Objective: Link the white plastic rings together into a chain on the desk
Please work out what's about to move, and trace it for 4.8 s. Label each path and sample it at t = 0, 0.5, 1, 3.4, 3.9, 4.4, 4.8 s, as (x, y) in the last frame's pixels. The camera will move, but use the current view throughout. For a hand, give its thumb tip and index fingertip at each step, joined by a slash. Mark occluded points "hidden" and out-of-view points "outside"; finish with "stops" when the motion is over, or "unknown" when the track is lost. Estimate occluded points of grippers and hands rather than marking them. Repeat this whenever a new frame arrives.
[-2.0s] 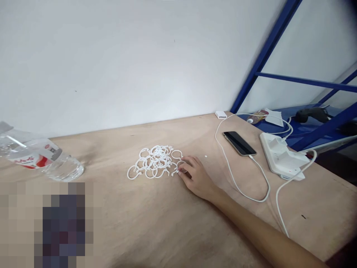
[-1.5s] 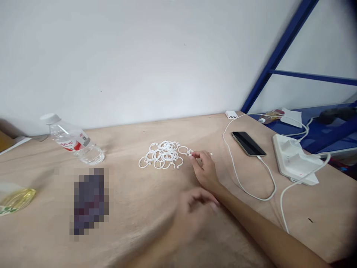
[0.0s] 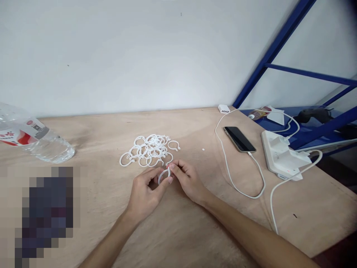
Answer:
white plastic ring: (164, 176) (158, 177) (159, 183) hidden hidden (167, 202) (167, 202)
white plastic ring: (167, 158) (166, 160) (164, 162) hidden hidden (163, 192) (163, 192)
white plastic ring: hidden hidden hidden hidden hidden (160, 173) (163, 187)
left hand: (170, 176)/(166, 183) (164, 176)/(165, 171) (162, 181)/(165, 175) unknown
right hand: (169, 163)/(169, 171) (172, 165)/(165, 159) (171, 162)/(171, 163) unknown

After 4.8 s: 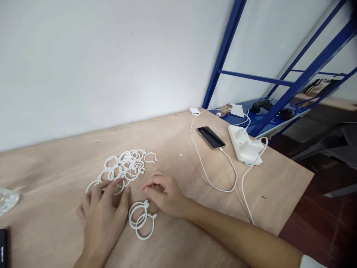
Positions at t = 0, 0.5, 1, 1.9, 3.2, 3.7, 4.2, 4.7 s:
white plastic ring: (117, 186) (132, 187) (136, 194) (137, 202) (137, 213) stops
white plastic ring: hidden hidden hidden hidden (128, 184) (133, 189) (132, 193) (135, 199)
left hand: (126, 189)/(122, 182) (131, 197)/(136, 190) (139, 199)/(140, 184) (141, 200)/(142, 194) (128, 190)/(129, 189) (134, 198)/(135, 198) (136, 199)/(136, 191) (128, 195)/(132, 189)
right hand: (146, 189)/(140, 192) (141, 186)/(138, 177) (142, 185)/(139, 186) (142, 186)/(141, 193) (146, 186)/(138, 187) (141, 187)/(138, 183) (142, 185)/(140, 186) (142, 187)/(139, 190)

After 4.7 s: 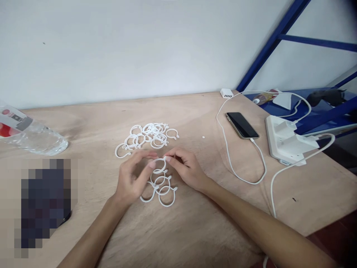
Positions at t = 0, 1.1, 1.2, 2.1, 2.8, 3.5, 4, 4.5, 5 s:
white plastic ring: (122, 151) (149, 160) (153, 164) (155, 169) hidden hidden hidden hidden hidden
white plastic ring: hidden hidden hidden hidden (155, 158) (154, 156) (155, 161) (152, 160) (150, 168)
left hand: (153, 160)/(156, 156) (152, 162)/(152, 148) (156, 166)/(160, 155) (152, 154)/(154, 143) (158, 161)/(153, 165) (156, 162)/(157, 161) (159, 165)/(158, 155) (157, 160)/(154, 151) (157, 164)/(161, 157)
right hand: (165, 157)/(162, 159) (163, 161)/(160, 152) (163, 161)/(158, 154) (161, 168)/(158, 172) (168, 158)/(161, 156) (167, 154)/(162, 149) (165, 158)/(163, 163) (163, 159)/(162, 162) (172, 156)/(167, 151)

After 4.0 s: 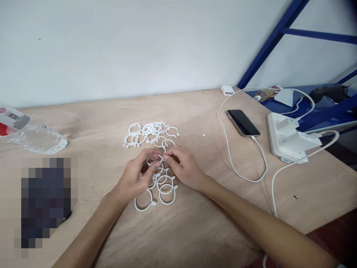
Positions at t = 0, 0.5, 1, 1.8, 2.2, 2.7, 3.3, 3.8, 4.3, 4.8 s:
white plastic ring: (155, 159) (152, 159) (150, 167) hidden hidden hidden hidden hidden hidden hidden
white plastic ring: (168, 145) (168, 145) (169, 146) (158, 157) (156, 162) (163, 169) (160, 187) (160, 187) (160, 187) hidden
white plastic ring: hidden hidden hidden (161, 141) (161, 141) (161, 141) (156, 155) (156, 160) (154, 173) hidden
left hand: (159, 164)/(158, 154) (157, 159)/(154, 150) (157, 163)/(161, 156) (161, 165)/(158, 149) (160, 168)/(162, 154) (165, 174)/(166, 165) (159, 160)/(155, 143) (162, 166)/(162, 153) (149, 149)/(150, 141) (155, 153)/(157, 147)
right hand: (165, 156)/(163, 161) (163, 158)/(162, 161) (172, 155)/(167, 149) (164, 159)/(162, 158) (164, 159)/(163, 162) (173, 147)/(166, 144) (168, 156)/(162, 155) (164, 157)/(163, 159) (163, 166)/(158, 168) (168, 154)/(163, 147)

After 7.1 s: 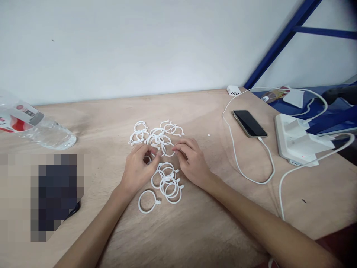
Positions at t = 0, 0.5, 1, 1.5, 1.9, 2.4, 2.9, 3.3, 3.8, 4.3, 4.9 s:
white plastic ring: (168, 150) (168, 148) (159, 155) (160, 158) (167, 170) hidden hidden hidden hidden hidden hidden
white plastic ring: hidden hidden hidden (145, 150) (145, 149) (158, 153) (159, 157) (160, 158) (158, 173) hidden hidden
white plastic ring: hidden hidden hidden hidden hidden hidden hidden hidden (157, 141) (154, 145) (164, 155)
left hand: (160, 153)/(156, 155) (153, 148)/(150, 146) (166, 162)/(165, 147) (154, 152)/(156, 145) (153, 152)/(144, 149) (162, 161)/(159, 162) (167, 163)/(165, 152) (167, 164)/(165, 151) (143, 142)/(148, 143) (153, 151)/(154, 149) (161, 159)/(164, 151)
right hand: (179, 149)/(170, 152) (177, 148)/(174, 144) (170, 155)/(166, 148) (169, 156)/(164, 156) (170, 161)/(164, 159) (168, 157)/(165, 149) (170, 154)/(168, 157) (171, 155)/(168, 158) (171, 157)/(167, 159) (171, 157)/(167, 157) (172, 151)/(167, 151)

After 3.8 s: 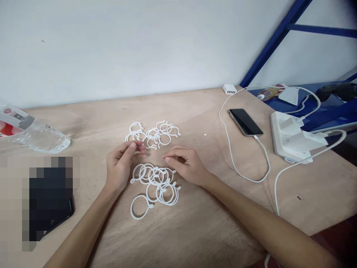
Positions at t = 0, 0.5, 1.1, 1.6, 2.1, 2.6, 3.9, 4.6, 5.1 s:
white plastic ring: (152, 142) (150, 146) (160, 156) (162, 155) (161, 153) (161, 154) (158, 168) hidden hidden
white plastic ring: hidden hidden hidden (145, 147) (148, 147) (147, 147) (147, 148) (158, 151) (158, 156)
left hand: (137, 144)/(144, 144) (148, 152)/(149, 150) (157, 160)/(160, 152) (143, 150)/(147, 150) (144, 149)/(146, 147) (157, 155)/(156, 152) (146, 153)/(140, 147) (154, 161)/(159, 161) (162, 162)/(160, 146)
right hand: (166, 157)/(162, 160) (167, 158)/(162, 158) (167, 152)/(163, 152) (170, 151)/(167, 152) (171, 149)/(167, 148) (171, 149)/(166, 147) (170, 156)/(164, 159) (170, 150)/(164, 141) (167, 153)/(163, 152)

